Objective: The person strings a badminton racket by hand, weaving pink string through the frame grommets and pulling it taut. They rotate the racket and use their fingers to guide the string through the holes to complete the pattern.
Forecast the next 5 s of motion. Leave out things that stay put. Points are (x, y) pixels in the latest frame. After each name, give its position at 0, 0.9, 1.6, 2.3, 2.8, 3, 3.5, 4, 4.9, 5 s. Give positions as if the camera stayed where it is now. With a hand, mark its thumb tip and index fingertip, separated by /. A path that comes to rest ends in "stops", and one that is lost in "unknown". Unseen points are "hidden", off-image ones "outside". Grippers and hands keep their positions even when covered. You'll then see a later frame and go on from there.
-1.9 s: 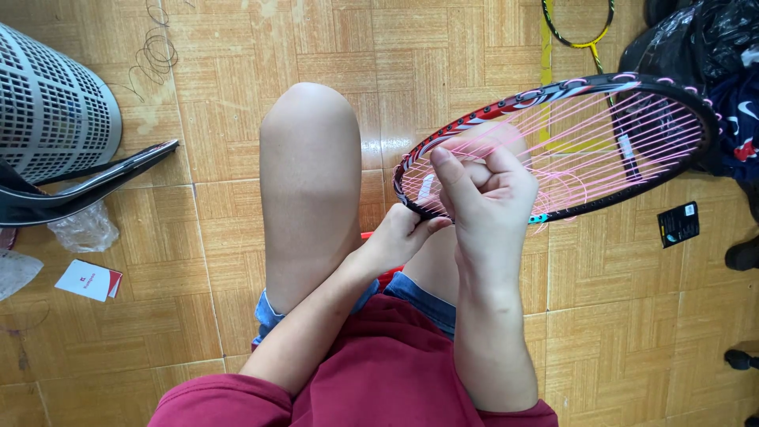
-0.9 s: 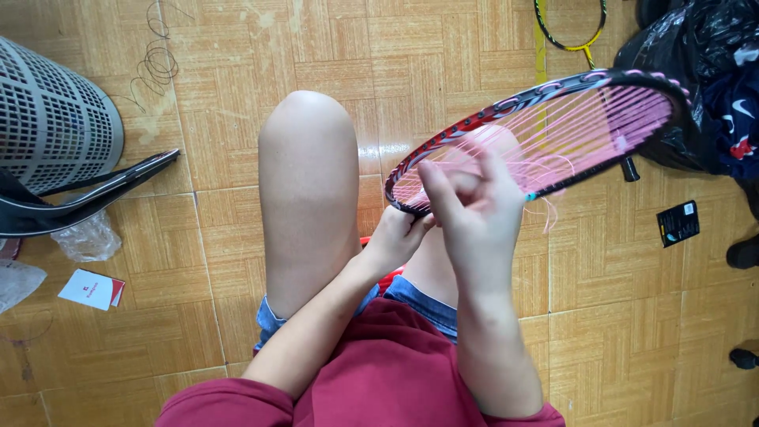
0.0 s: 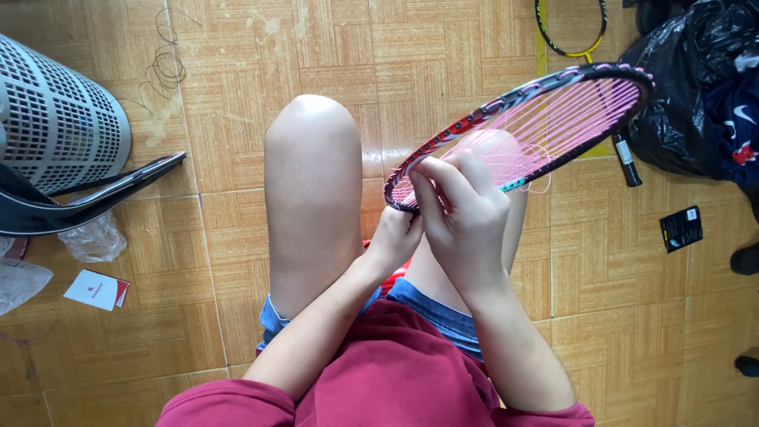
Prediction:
black and red badminton racket: (519, 138) (521, 148) (604, 75) (569, 49) outside outside outside outside outside outside
pink racket string: (528, 145) (484, 170) (631, 189) (569, 132) outside outside outside outside outside outside
left hand: (425, 211)/(430, 201) (459, 219)/(466, 199) (472, 180)/(475, 177) (450, 158)/(446, 160) (448, 59)/(447, 65) (435, 47)/(431, 52) (444, 26)/(443, 58) (440, 45)/(421, 41) (465, 47)/(471, 39) (455, 36)/(462, 28)
right hand: (412, 172)/(421, 164) outside (702, 300)/(690, 277) (702, 284)/(692, 267) (725, 294)/(735, 275) (695, 294)/(709, 280) (612, 90)/(666, 59) (677, 16)/(671, 26) (701, 6)/(678, 20) (752, 4)/(737, 16)

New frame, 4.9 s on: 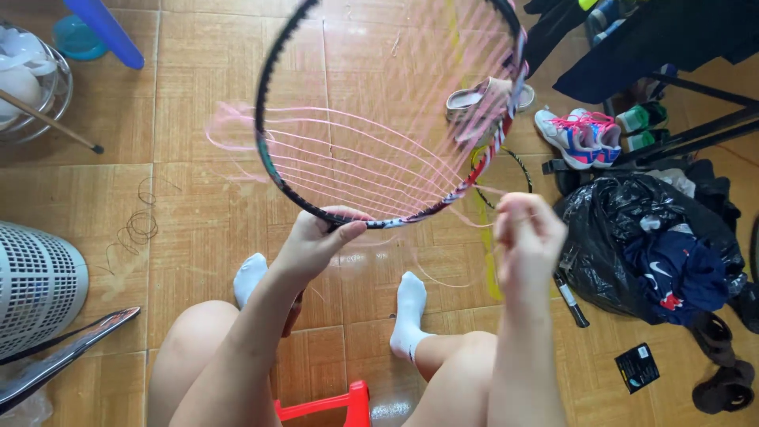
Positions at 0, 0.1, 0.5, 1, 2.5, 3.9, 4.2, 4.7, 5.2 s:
black and red badminton racket: (389, 113) (359, 102) (358, 114) (367, 123) (398, 132) (378, 136) (379, 138) (375, 143) (375, 143)
pink racket string: (385, 154) (368, 148) (360, 154) (369, 162) (393, 167) (378, 168) (384, 172) (394, 177) (393, 177)
right hand: (513, 202)/(503, 209) (558, 193)/(551, 201) (559, 199)/(554, 192) (540, 194)/(528, 198) (558, 205)/(549, 215) (493, 212)/(492, 233) (524, 215)/(523, 214) (502, 204)/(502, 199) (501, 206)/(507, 194)

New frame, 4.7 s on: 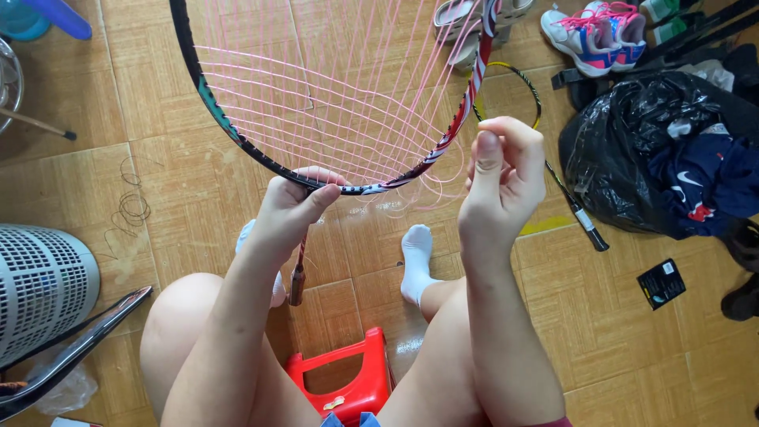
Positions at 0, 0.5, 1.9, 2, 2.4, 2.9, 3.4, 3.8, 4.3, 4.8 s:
black and red badminton racket: (338, 83) (338, 82) (353, 92) (352, 92) (354, 90) (395, 108) (446, 116) (448, 116) (456, 124) (453, 130)
pink racket string: (356, 121) (355, 121) (361, 126) (360, 126) (362, 124) (380, 142) (399, 161) (403, 160) (402, 163) (397, 166)
left hand: (336, 190)/(341, 186) (338, 192)/(343, 188) (338, 194)/(343, 187) (339, 194)/(344, 189) (337, 196)/(342, 191) (336, 212)/(348, 214) (336, 230)/(349, 235) (339, 230)/(350, 234) (342, 239)/(352, 242) (341, 241)/(352, 242)
right hand: (487, 136)/(488, 130) (487, 139)/(493, 122) (478, 142)/(487, 132) (489, 145)/(491, 133) (467, 152)/(489, 133) (472, 187)/(475, 186) (470, 250)/(465, 236) (497, 232)/(471, 221) (477, 243)/(463, 232) (462, 259)/(458, 247)

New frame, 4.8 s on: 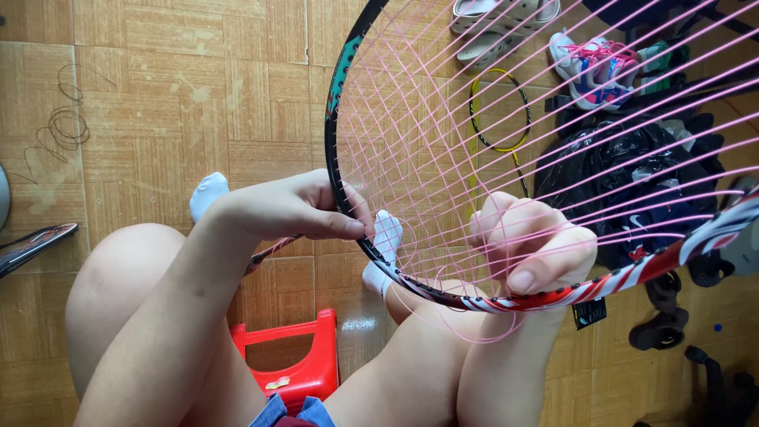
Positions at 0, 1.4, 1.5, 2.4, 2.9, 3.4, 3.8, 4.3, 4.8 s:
black and red badminton racket: (510, 142) (457, 99) (459, 101) (461, 95) (469, 92) (452, 91) (438, 81) (442, 71) (441, 67)
pink racket string: (463, 176) (448, 140) (450, 141) (458, 137) (467, 143) (462, 144) (451, 138) (454, 129) (449, 129)
left hand: (357, 235)/(366, 237) (376, 197)/(380, 194) (377, 198)/(381, 194) (374, 198)/(381, 194) (373, 201)/(379, 195) (365, 198)/(370, 192) stops
right hand: (522, 297)/(518, 282) (530, 194)/(524, 186) (518, 190)/(523, 183) (534, 187)/(531, 189) (521, 215)/(520, 212) (495, 256)/(499, 236) (504, 245)/(499, 228) (508, 249)/(504, 211) (514, 180)/(522, 179)

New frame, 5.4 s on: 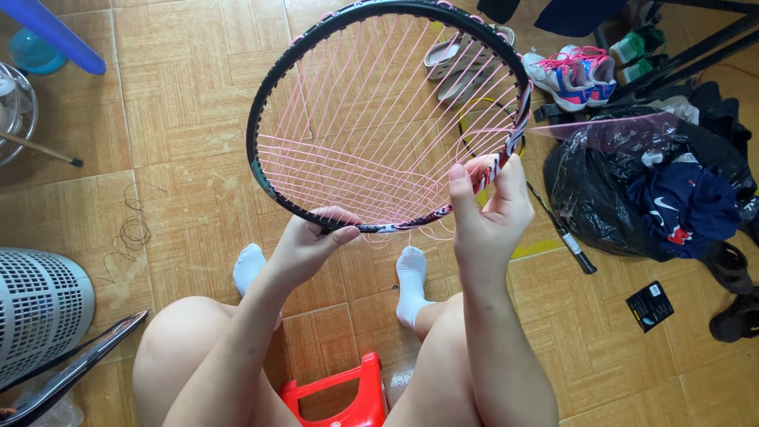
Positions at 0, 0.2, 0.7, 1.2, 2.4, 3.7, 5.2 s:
black and red badminton racket: (387, 119) (388, 119) (389, 121) (396, 124) (402, 123) stops
right hand: (456, 167)/(464, 177) (455, 167)/(467, 164) (455, 170)/(460, 157) (456, 179)/(459, 174) (477, 193)/(467, 191) (458, 200)/(458, 198) (467, 269)/(458, 203)

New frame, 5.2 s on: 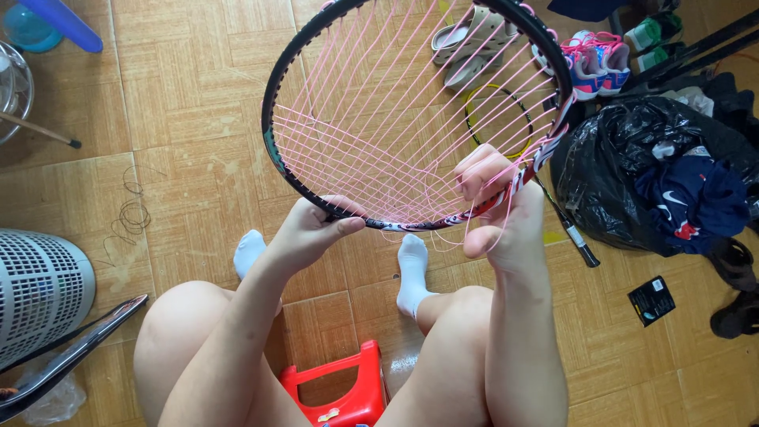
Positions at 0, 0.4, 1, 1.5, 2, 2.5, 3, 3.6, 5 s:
black and red badminton racket: (415, 111) (412, 109) (406, 102) (368, 95) (369, 96) (378, 100) (424, 106) (424, 107) (420, 111)
pink racket string: (409, 154) (406, 152) (401, 146) (375, 138) (376, 139) (381, 142) (407, 151) stops
left hand: (360, 224)/(364, 219) (359, 224)/(363, 219) (360, 221)/(365, 214) (352, 212)/(355, 206) (351, 212)/(357, 207) (355, 216)/(359, 208) (365, 223)/(368, 216) stops
right hand: (477, 263)/(468, 194) (522, 280)/(468, 194) (469, 179)/(473, 174) (460, 189)/(464, 181) (475, 205)/(470, 203) (492, 191)/(491, 194) (479, 180)/(482, 163) (462, 164)/(475, 163) (476, 171)/(482, 172)

